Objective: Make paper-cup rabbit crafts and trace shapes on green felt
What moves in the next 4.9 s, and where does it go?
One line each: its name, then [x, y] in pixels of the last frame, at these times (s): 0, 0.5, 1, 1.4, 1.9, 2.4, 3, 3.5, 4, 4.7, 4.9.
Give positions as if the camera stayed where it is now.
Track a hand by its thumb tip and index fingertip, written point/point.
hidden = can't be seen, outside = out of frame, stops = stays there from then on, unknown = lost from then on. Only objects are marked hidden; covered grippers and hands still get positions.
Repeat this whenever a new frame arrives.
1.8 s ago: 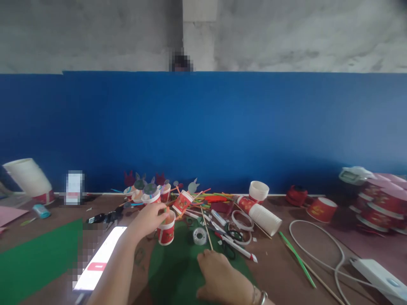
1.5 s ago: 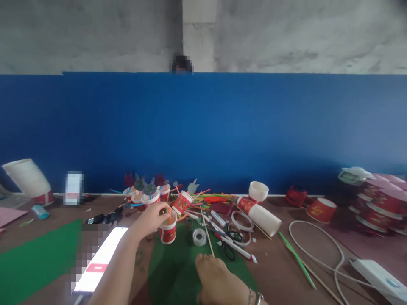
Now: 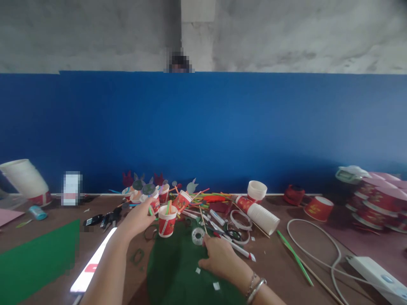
small clear tape roll: [198, 236] [198, 236] [197, 236] [197, 230] [208, 218] [206, 217] [190, 265] [195, 278] [191, 267] [197, 278] [197, 279]
left hand: [154, 215]/[158, 203] [151, 219]/[152, 220] [146, 227]/[149, 220] [152, 222]/[155, 212] [198, 296]/[204, 248] [200, 252]/[202, 234] [178, 247]/[188, 239] outside/[195, 261] [191, 281]/[192, 259] [197, 302]/[201, 268] [197, 304]/[201, 265]
right hand: [208, 260]/[204, 248] [198, 285]/[198, 262] [206, 241]/[197, 235] [204, 240]/[198, 236] [209, 224]/[208, 222] [208, 225]/[206, 222] [199, 273]/[194, 267] [209, 286]/[199, 270] [206, 264]/[205, 266] [236, 217]/[238, 214] [237, 216]/[237, 215]

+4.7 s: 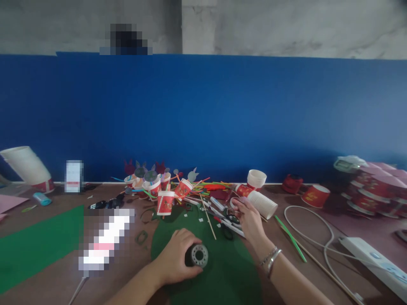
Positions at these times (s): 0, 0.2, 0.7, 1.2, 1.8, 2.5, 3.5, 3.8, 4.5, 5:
white marker with purple tip: hidden hidden hidden hidden hidden [222, 185] [212, 199] [215, 201] [221, 206] [213, 206]
left hand: [199, 275]/[202, 246] [198, 277]/[202, 244] [197, 266]/[202, 240] [199, 277]/[201, 250] [183, 228]/[187, 222] [196, 276]/[202, 250] [189, 238]/[195, 240] [188, 234]/[193, 236] [205, 288]/[208, 254] [200, 283]/[208, 255]
right hand: [236, 202]/[238, 199] [237, 201]/[237, 200] [241, 199]/[237, 201] [232, 206]/[230, 203] [219, 210]/[215, 212] [222, 188]/[217, 189] [216, 199]/[214, 201] [212, 199]/[213, 200] [217, 211]/[216, 200] [203, 208]/[198, 216]

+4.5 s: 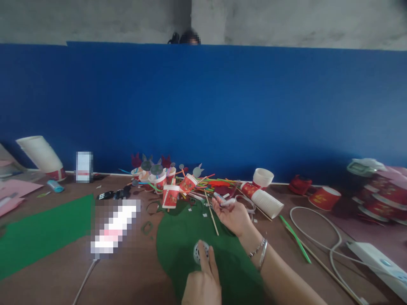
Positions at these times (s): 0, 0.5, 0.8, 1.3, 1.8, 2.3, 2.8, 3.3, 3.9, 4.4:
small clear tape roll: [202, 252] [202, 252] [203, 249] [205, 243] [200, 252] [201, 251] [201, 252] [200, 254] stops
white marker with purple tip: [226, 202] [218, 203] [219, 202] [232, 204] [212, 223] [212, 223] [212, 223] [222, 214] [193, 225] [189, 225]
left hand: [207, 279]/[211, 248] [202, 274]/[211, 249] [209, 266]/[208, 239] [204, 254]/[205, 233] [196, 265]/[201, 236] [195, 266]/[202, 238] [208, 287]/[208, 249] unknown
right hand: [222, 208]/[221, 197] [208, 204]/[202, 211] [206, 205]/[206, 210] [213, 200]/[212, 207] [200, 218]/[201, 222] [200, 218]/[201, 222] [198, 220]/[200, 221] [206, 209]/[199, 214] [184, 233]/[191, 236] [183, 234]/[191, 238]

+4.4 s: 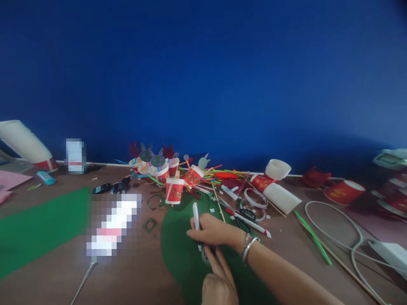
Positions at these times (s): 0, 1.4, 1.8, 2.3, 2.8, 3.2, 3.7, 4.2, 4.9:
white marker with purple tip: [197, 225] [214, 220] [229, 233] [239, 248] [244, 260] [246, 268] [249, 265] outside [186, 300]
left hand: [217, 274]/[218, 251] [214, 274]/[216, 250] [210, 270]/[214, 248] [209, 259]/[212, 245] [210, 257]/[213, 246] [214, 258]/[215, 252] [211, 257]/[214, 256] [215, 258]/[212, 257] [215, 259]/[212, 255]
right hand: [191, 234]/[200, 239] [205, 224]/[212, 230] [216, 231]/[220, 240] [222, 242]/[222, 248] [226, 249]/[228, 256] [228, 258]/[230, 264] [232, 254]/[233, 261] outside [188, 301]/[187, 293]

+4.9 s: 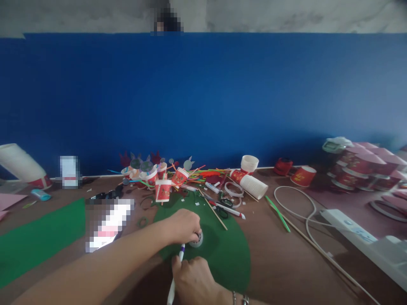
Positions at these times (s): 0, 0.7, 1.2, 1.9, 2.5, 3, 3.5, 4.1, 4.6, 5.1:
small clear tape roll: [196, 238] [197, 239] [196, 238] [197, 239] [197, 238] [197, 238] [197, 236] [195, 219] [202, 222] [202, 223]
white marker with purple tip: [176, 275] [176, 268] [185, 274] [213, 270] [221, 244] [220, 227] [222, 218] [230, 208] [229, 208] [227, 212]
left hand: [197, 239]/[196, 237] [197, 239]/[196, 238] [197, 239]/[196, 238] [197, 239]/[196, 239] [198, 239]/[196, 239] [197, 239]/[196, 239] [200, 244]/[195, 240] [195, 223]/[194, 201] [200, 232]/[202, 208] [198, 234]/[203, 209]
right hand: [177, 276]/[176, 270] [184, 271]/[179, 261] [186, 283]/[186, 273] [208, 272]/[201, 273] [215, 250]/[211, 257] [215, 233]/[213, 240] [218, 222]/[216, 227] [227, 201]/[218, 202] [226, 203]/[220, 208] [221, 209]/[220, 213]

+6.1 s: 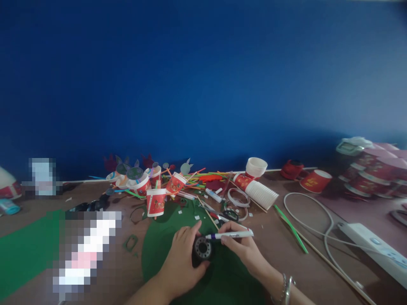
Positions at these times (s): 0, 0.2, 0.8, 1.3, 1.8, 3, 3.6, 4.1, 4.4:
white marker with purple tip: [230, 235] [230, 236] [237, 229] [233, 232] [223, 241] [207, 228] [195, 245] [216, 245] [216, 232]
right hand: [220, 235]/[221, 238] [219, 236]/[220, 239] [228, 227]/[228, 229] [225, 228]/[224, 234] [214, 238]/[214, 246] [201, 234]/[208, 248] [199, 248]/[198, 247] [208, 246]/[205, 251] [208, 230]/[210, 239]

